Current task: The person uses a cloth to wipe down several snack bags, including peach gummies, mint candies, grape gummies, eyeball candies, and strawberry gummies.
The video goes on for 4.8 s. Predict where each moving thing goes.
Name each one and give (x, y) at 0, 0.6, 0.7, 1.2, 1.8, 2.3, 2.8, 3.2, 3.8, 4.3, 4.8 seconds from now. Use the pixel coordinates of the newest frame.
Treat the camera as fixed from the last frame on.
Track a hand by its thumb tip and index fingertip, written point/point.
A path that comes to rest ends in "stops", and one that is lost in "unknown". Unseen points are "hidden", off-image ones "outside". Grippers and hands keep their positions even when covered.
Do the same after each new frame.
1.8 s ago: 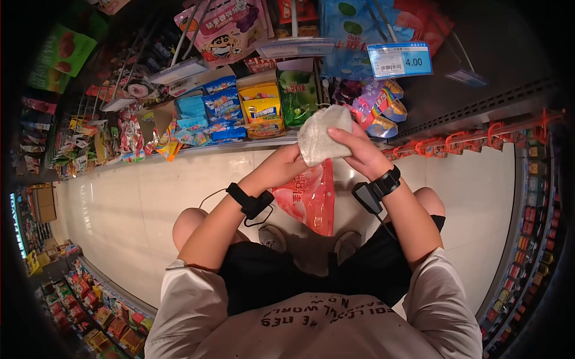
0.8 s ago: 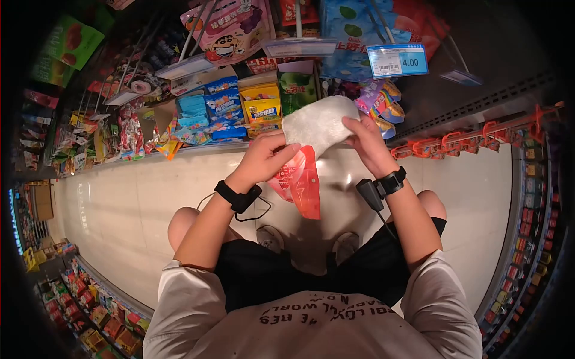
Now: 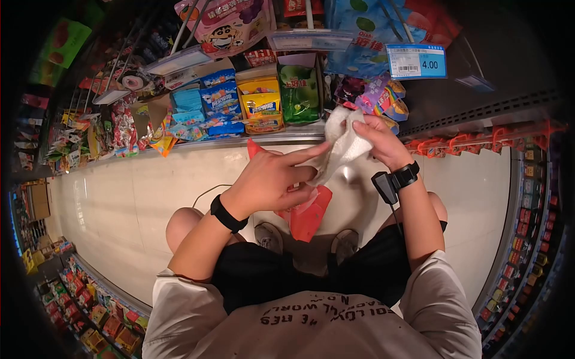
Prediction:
red peach candy bag: (301, 204) (301, 199) (305, 203) (307, 197) (300, 199) (295, 185) (288, 170) (298, 180) (287, 129) (294, 124) (303, 125)
white cloth: (343, 145) (330, 150) (328, 151) (329, 149) (326, 139) (337, 142) (341, 132) (325, 139) (328, 134) (326, 127) (338, 119)
left hand: (305, 190)/(297, 180) (321, 173)/(321, 144) (324, 180)/(328, 157) (322, 169)/(306, 135) (319, 157)/(323, 163) (296, 143)/(299, 136) (290, 136)/(285, 108) (310, 146)/(304, 136) (271, 94)/(287, 103) (271, 95)/(283, 98) (294, 112)/(301, 109)
right hand: (357, 122)/(342, 127) (330, 154)/(331, 143) (330, 149)/(332, 138) (330, 153)/(326, 140) (338, 152)/(325, 141) (364, 137)/(344, 132) (365, 127)/(344, 121) (338, 127)/(321, 114) (333, 117)/(324, 115) (304, 136)/(307, 115) (322, 122)/(318, 113)

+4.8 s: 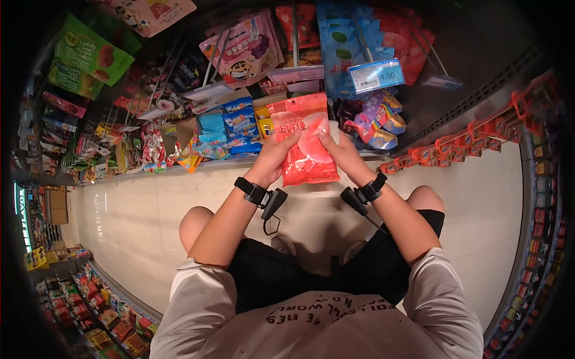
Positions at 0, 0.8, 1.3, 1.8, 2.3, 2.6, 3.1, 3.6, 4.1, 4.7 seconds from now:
red peach candy bag: (305, 139) (287, 132) (313, 128) (284, 138) (278, 149) (257, 132) (267, 133) (330, 155) (370, 152) (356, 117)
white cloth: (333, 133) (324, 123) (331, 131) (300, 133) (283, 119) (268, 121) (290, 140) (349, 155) (406, 173) (413, 154)
left hand: (297, 129)/(303, 127) (280, 123)/(283, 117) (303, 128)/(308, 126) (274, 130)/(277, 131) (268, 139)/(267, 128) (245, 126)/(249, 120) (257, 134)/(260, 128) (348, 194)/(341, 171) (363, 156)/(362, 147) (348, 118)/(341, 109)
right hand: (319, 136)/(318, 129) (323, 139)/(322, 124) (320, 135)/(311, 127) (305, 142)/(301, 126) (288, 138)/(279, 115) (275, 149)/(259, 126) (292, 153)/(284, 136) (348, 161)/(331, 158) (399, 162)/(383, 153) (426, 152)/(413, 137)

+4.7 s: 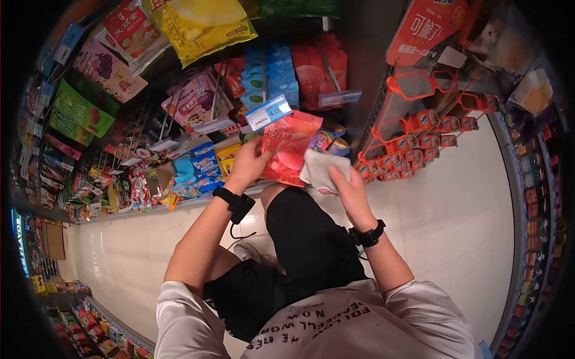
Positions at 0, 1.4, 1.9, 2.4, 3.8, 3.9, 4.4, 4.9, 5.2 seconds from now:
red peach candy bag: (289, 148) (325, 118) (317, 111) (326, 104) stops
white cloth: (323, 171) (320, 148) (320, 150) (315, 153) (254, 197) (251, 193) (255, 179) (244, 162) (234, 163)
blue mint candy bag: (268, 105) (268, 105) (268, 105) (268, 105) (222, 169) (215, 170) (216, 176) (244, 186) (239, 179)
left hand: (272, 151)/(268, 144) (318, 135)/(315, 128) (318, 130)/(309, 123) (297, 136)/(293, 129) (227, 188)/(230, 177) (222, 189)/(225, 178) (204, 163)/(220, 164) (247, 183)/(250, 168) (237, 172)/(244, 162)
right hand: (332, 166)/(326, 155) (328, 153)/(330, 123) (330, 153)/(324, 129) (319, 153)/(317, 132) (252, 186)/(246, 183) (248, 182)/(243, 180) (256, 168)/(251, 164) (258, 184)/(239, 160) (256, 180)/(236, 156)

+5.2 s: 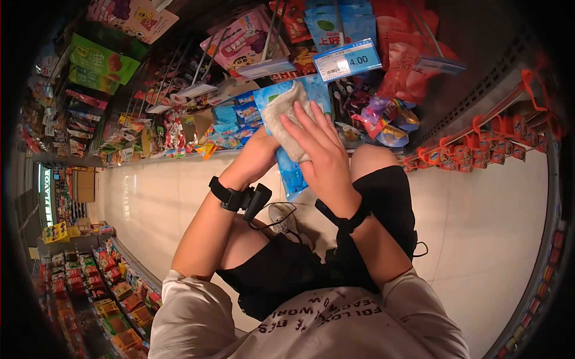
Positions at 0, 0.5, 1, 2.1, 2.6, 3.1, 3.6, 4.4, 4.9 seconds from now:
white cloth: (288, 120) (286, 142) (290, 141) (298, 145) (318, 147) (342, 134) (322, 124) (314, 127) (319, 124)
blue mint candy bag: (293, 142) (256, 139) (288, 175) (261, 127) (301, 138) (296, 140) (289, 135) (282, 135) (294, 137)
left hand: (291, 132)/(300, 120) (230, 113)/(261, 111) (268, 127)/(301, 136) (235, 101)/(268, 100) (297, 140)/(289, 116) (289, 118)/(295, 109) (285, 113)/(284, 105) (276, 108)/(289, 104) (278, 109)/(298, 113)
right hand: (314, 146)/(293, 113) (311, 168)/(284, 147) (306, 167)/(284, 138) (317, 170)/(288, 156) (300, 156)/(309, 125) (319, 135)/(315, 121) (318, 139)/(324, 108) (325, 151)/(306, 120) (329, 147)/(310, 113)

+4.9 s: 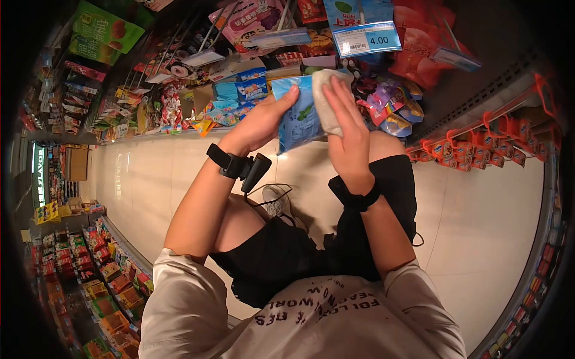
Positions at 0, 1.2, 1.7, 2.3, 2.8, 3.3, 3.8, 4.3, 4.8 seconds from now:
white cloth: (331, 101) (324, 106) (312, 119) (331, 117) (324, 122) (338, 108) (327, 111) (334, 109) (361, 103)
blue mint candy bag: (304, 111) (303, 127) (317, 129) (326, 124) (297, 86) (316, 88) (315, 80) (297, 83) (288, 81)
left hand: (289, 81)/(307, 89) (292, 87)/(320, 100) (288, 83)/(321, 95) (309, 92)/(336, 108) (256, 60)/(295, 64) (308, 85)/(330, 88) (289, 76)/(325, 82) (265, 68)/(302, 69) (264, 65)/(294, 64)
right hand: (338, 126)/(324, 88) (326, 133)/(314, 94) (315, 146)/(300, 111) (334, 142)/(324, 105) (340, 150)/(314, 125) (338, 130)/(332, 98) (339, 139)/(320, 108) (343, 133)/(335, 100) (359, 107)/(364, 90)

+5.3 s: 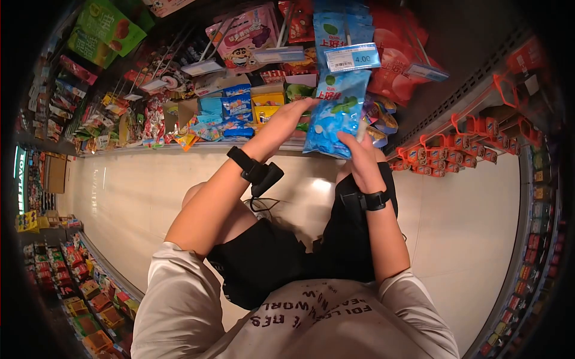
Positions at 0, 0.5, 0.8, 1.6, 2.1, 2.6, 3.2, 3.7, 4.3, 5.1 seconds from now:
white cloth: (362, 131) (350, 141) (357, 108) (366, 81) (369, 82) (367, 90) (376, 97) (373, 100) (373, 88) (372, 85)
blue mint candy bag: (337, 112) (313, 103) (298, 93) (329, 90) (339, 93) (340, 96) (329, 91) (333, 91) (338, 84) (337, 75)
left hand: (313, 103)/(312, 100) (301, 112)/(302, 102) (286, 101)/(282, 88) (315, 93)/(313, 80) (327, 94)/(323, 82) (328, 98)/(326, 97) (319, 94)/(316, 84) (319, 93)/(318, 80) (331, 71)/(330, 86) (329, 54)/(330, 73)
right hand: (339, 134)/(342, 118) (348, 133)/(347, 126) (359, 110)/(357, 98) (368, 86)/(366, 67) (371, 81)/(371, 56) (367, 91)/(365, 67) (379, 92)/(376, 82) (377, 92)/(376, 81) (373, 78)/(378, 62) (371, 74)/(378, 55)

